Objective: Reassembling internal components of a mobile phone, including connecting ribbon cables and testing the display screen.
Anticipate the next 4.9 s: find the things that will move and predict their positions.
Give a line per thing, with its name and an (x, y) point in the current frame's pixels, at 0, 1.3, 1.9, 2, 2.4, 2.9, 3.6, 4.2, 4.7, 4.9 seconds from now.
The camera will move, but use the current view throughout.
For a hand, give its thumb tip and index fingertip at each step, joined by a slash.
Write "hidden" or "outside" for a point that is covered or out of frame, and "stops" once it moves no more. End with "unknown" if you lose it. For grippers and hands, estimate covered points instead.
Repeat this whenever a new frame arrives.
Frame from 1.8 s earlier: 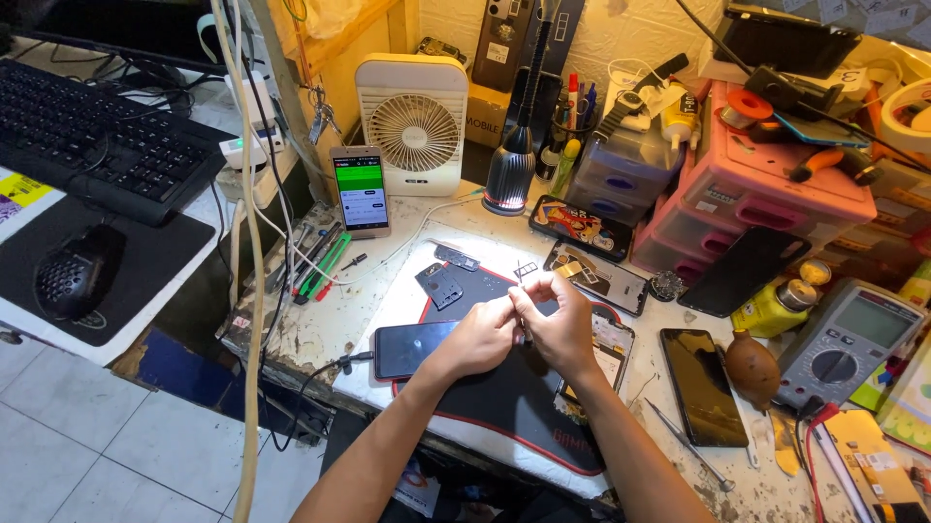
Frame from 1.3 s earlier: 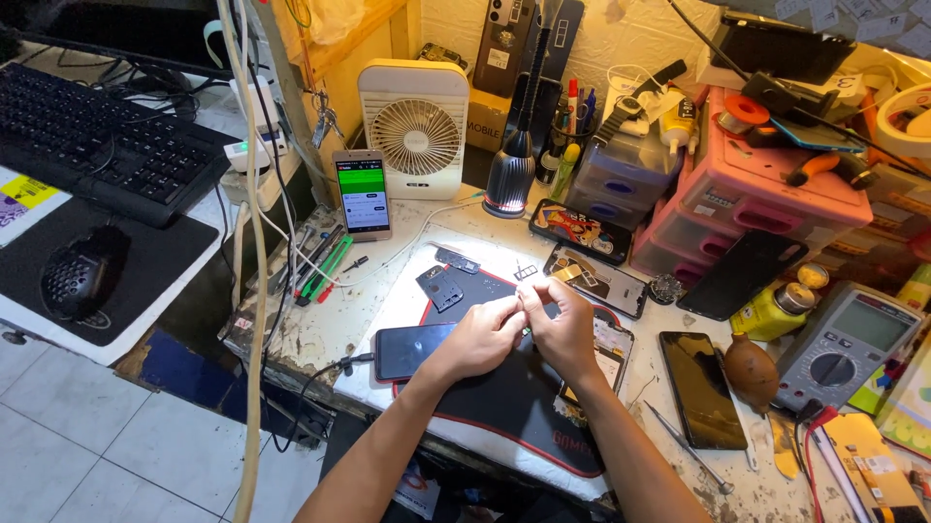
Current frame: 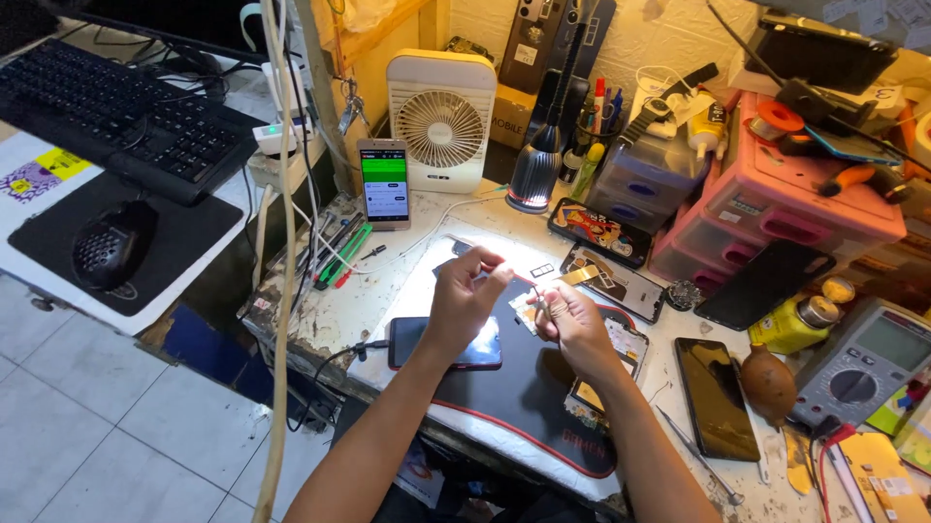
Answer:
red-edged smartphone: (444, 343) (408, 311) (277, 311) (240, 316) (206, 326) (227, 309) (284, 291) (303, 292) (314, 291) (313, 290)
thin metal precision knife: (543, 305) (590, 299) (588, 293) (589, 294) (589, 300) stops
left hand: (510, 264)/(512, 269) (401, 366)/(371, 317) (327, 349)/(246, 318) (299, 350)/(208, 327) (271, 352)/(171, 334) (292, 332)/(224, 309) (337, 326)/(266, 298) (358, 333)/(290, 296) stops
right hand: (554, 287)/(536, 306) (594, 278)/(571, 289) (594, 274)/(571, 288) (595, 274)/(573, 287) (595, 277)/(574, 292) (593, 280)/(571, 297) (593, 286)/(571, 301) stops

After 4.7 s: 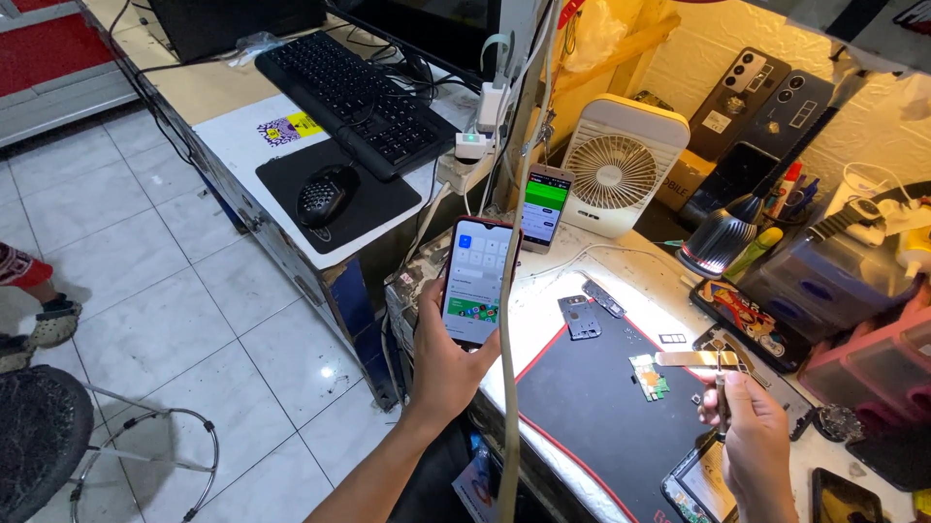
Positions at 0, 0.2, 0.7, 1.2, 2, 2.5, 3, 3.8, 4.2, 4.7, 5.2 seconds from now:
red-edged smartphone: (477, 283) (476, 282) (480, 284) (478, 285) (559, 337) (653, 371) (652, 369) (666, 370) (670, 370) (660, 372) (660, 371)
thin metal precision knife: (720, 392) (720, 392) (719, 397) (713, 395) (674, 394) (704, 391) (702, 387) (721, 390) (725, 397) (719, 393) (719, 390)
left hand: (504, 334)/(453, 282) (504, 333)/(453, 281) (506, 329)/(456, 284) (504, 327)/(455, 286) (554, 369)/(543, 332) (643, 414)/(626, 359) (646, 412)/(633, 360) (657, 414)/(647, 357) (659, 417)/(652, 361) (622, 368)/(644, 353) (625, 372)/(647, 358)
right hand: (731, 376)/(699, 384) (732, 377)/(700, 384) (728, 377)/(694, 380) (723, 376)/(689, 381) (658, 389)/(633, 390) (672, 379)/(663, 370) (679, 381)/(683, 398) (696, 384)/(685, 373) (696, 383)/(684, 360) (695, 389)/(680, 371) (693, 388)/(679, 373)

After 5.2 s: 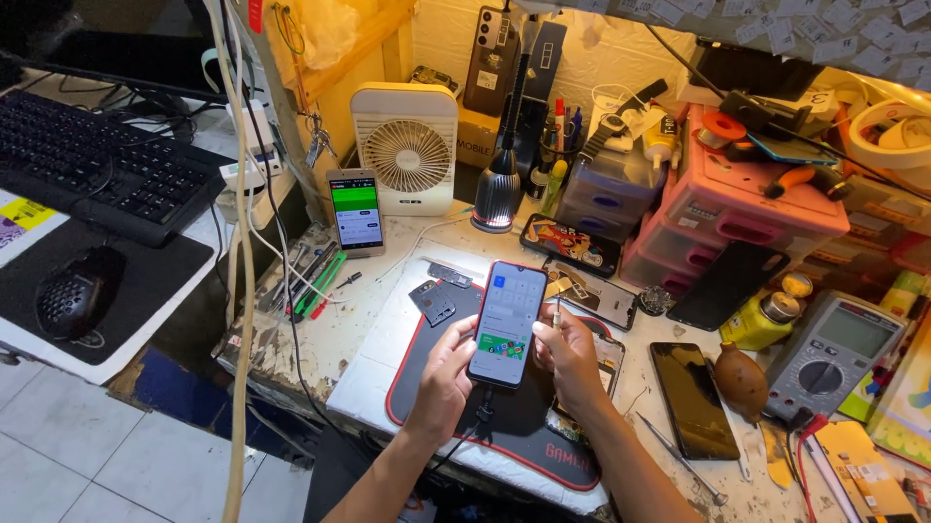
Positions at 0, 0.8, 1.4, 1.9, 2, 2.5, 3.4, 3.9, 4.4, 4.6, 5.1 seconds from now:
red-edged smartphone: (506, 324) (491, 327) (489, 334) (486, 334) (484, 337) (481, 333) (499, 327) (492, 337) (483, 338) (475, 338) (497, 344)
thin metal precision knife: (557, 318) (551, 329) (558, 318) (563, 311) (561, 312) (552, 316) (555, 330) (553, 336) (550, 344) stops
left hand: (474, 341)/(492, 318) (514, 380)/(460, 313) (506, 399)/(460, 338) (464, 403)/(453, 330) (465, 402)/(454, 326) (474, 387)/(461, 320) (518, 389)/(470, 312) (504, 389)/(464, 320) (504, 384)/(461, 321) (490, 382)/(444, 316) (499, 387)/(456, 320)
right hand: (537, 326)/(525, 317) (532, 336)/(513, 316) (537, 328)/(533, 327) (537, 312)/(539, 325) (536, 314)/(544, 334) (531, 316)/(527, 329) (530, 323)/(516, 322) (526, 340)/(527, 353) (520, 350)/(504, 345) (518, 351)/(503, 349) (518, 349)/(519, 352)

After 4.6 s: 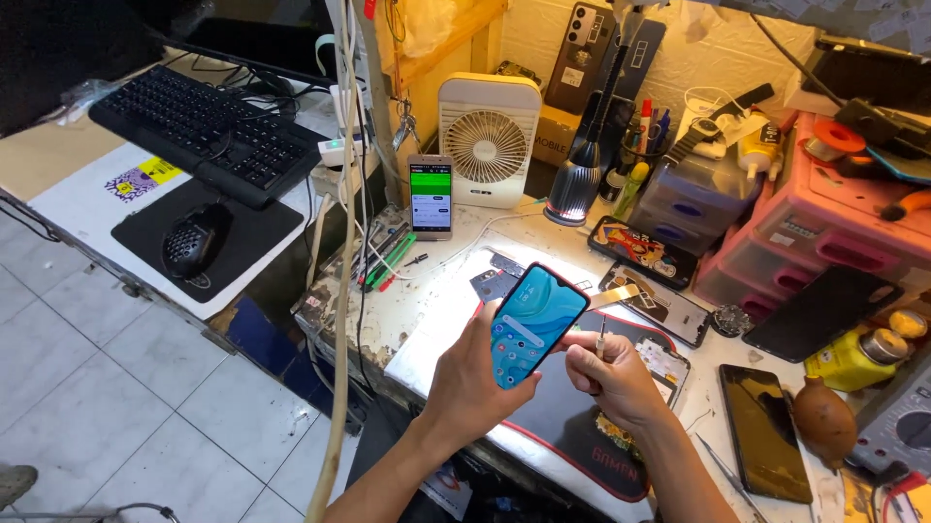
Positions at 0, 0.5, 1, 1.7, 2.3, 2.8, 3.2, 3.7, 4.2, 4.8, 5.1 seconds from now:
red-edged smartphone: (534, 325) (554, 335) (550, 332) (95, 226) (87, 186) (104, 195) (17, 201) hidden hidden hidden hidden
thin metal precision knife: (601, 347) (605, 345) (604, 345) (616, 330) (630, 299) (645, 277) (669, 287) (712, 305) (681, 310) (661, 313) (654, 315)
black charging cable: hidden hidden hidden (189, 406) (192, 341) (177, 307) (108, 321) hidden hidden hidden hidden
left hand: (541, 373)/(504, 303) (549, 380)/(514, 309) (551, 383)/(515, 306) (174, 249)/(66, 242) (145, 191)/(72, 201) (90, 175)/(62, 200) (274, 279)/(264, 256) (590, 307)/(602, 295) (548, 264)/(553, 267) (559, 278)/(561, 278) (562, 297)/(563, 293)
right hand: (572, 349)/(556, 346) (572, 348)/(573, 351) (571, 346)/(570, 359) (602, 335)/(578, 327) (624, 299)/(611, 284) (640, 294)/(647, 293) unknown

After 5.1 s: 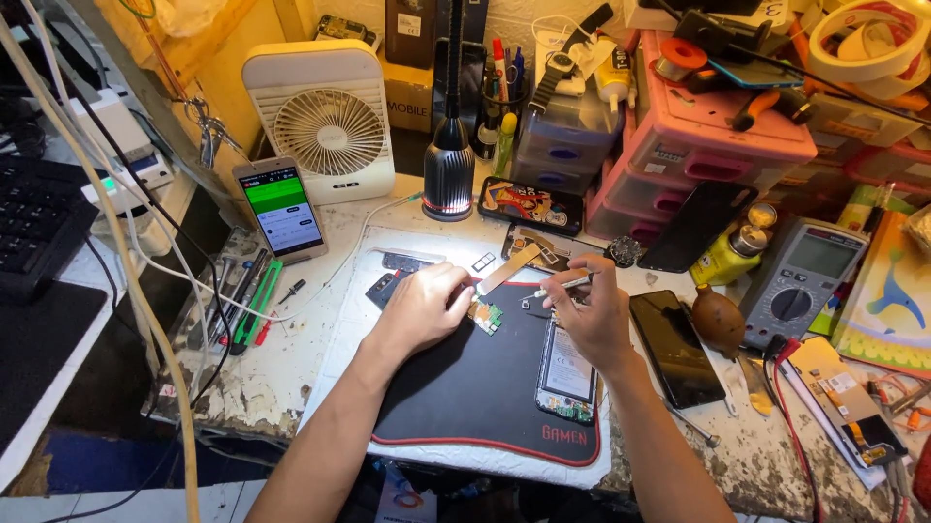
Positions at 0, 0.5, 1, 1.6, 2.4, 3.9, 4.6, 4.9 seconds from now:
thin metal precision knife: (563, 286) (522, 283) (511, 283) (507, 288) hidden hidden hidden hidden
small black phone component: hidden hidden (545, 285) (544, 292) hidden (509, 297) stops
left hand: (469, 292)/(468, 287) (498, 301)/(505, 295) (489, 294)/(492, 289) (485, 289)/(486, 297) (510, 315)/(521, 302) (493, 297)/(500, 294) (488, 299)/(492, 308) (488, 296)/(499, 292)
right hand: (547, 285)/(573, 269) (558, 283)/(546, 252) (555, 281)/(548, 271) (555, 282)/(545, 276) (528, 297)/(525, 320) (521, 282)/(514, 319) (509, 302)/(503, 296) (507, 297)/(500, 289)

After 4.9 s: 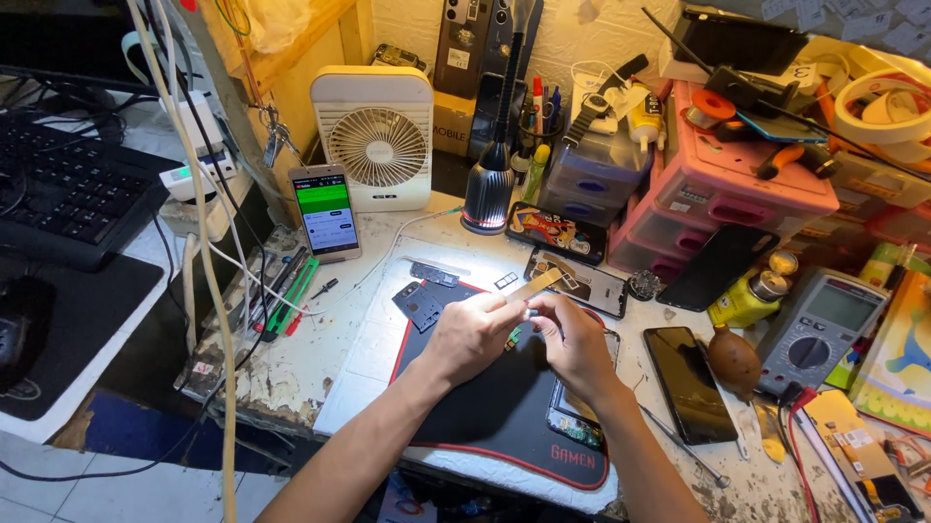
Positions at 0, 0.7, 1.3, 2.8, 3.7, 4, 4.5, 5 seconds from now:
small black phone component: (531, 312) hidden hidden (538, 331) (537, 331) (541, 335) (536, 336) hidden
left hand: (515, 312)/(526, 309) (532, 329)/(539, 337) (521, 323)/(525, 327) (521, 338)/(533, 341) (520, 340)/(535, 345) (522, 340)/(537, 346) (523, 346)/(536, 349) (510, 316)/(516, 323)
right hand: (533, 314)/(528, 306) (542, 314)/(533, 342) (537, 312)/(542, 338) (534, 342)/(536, 323) (533, 343)/(532, 321) (535, 344)/(534, 323) (532, 347)/(529, 326) (529, 355)/(521, 344)

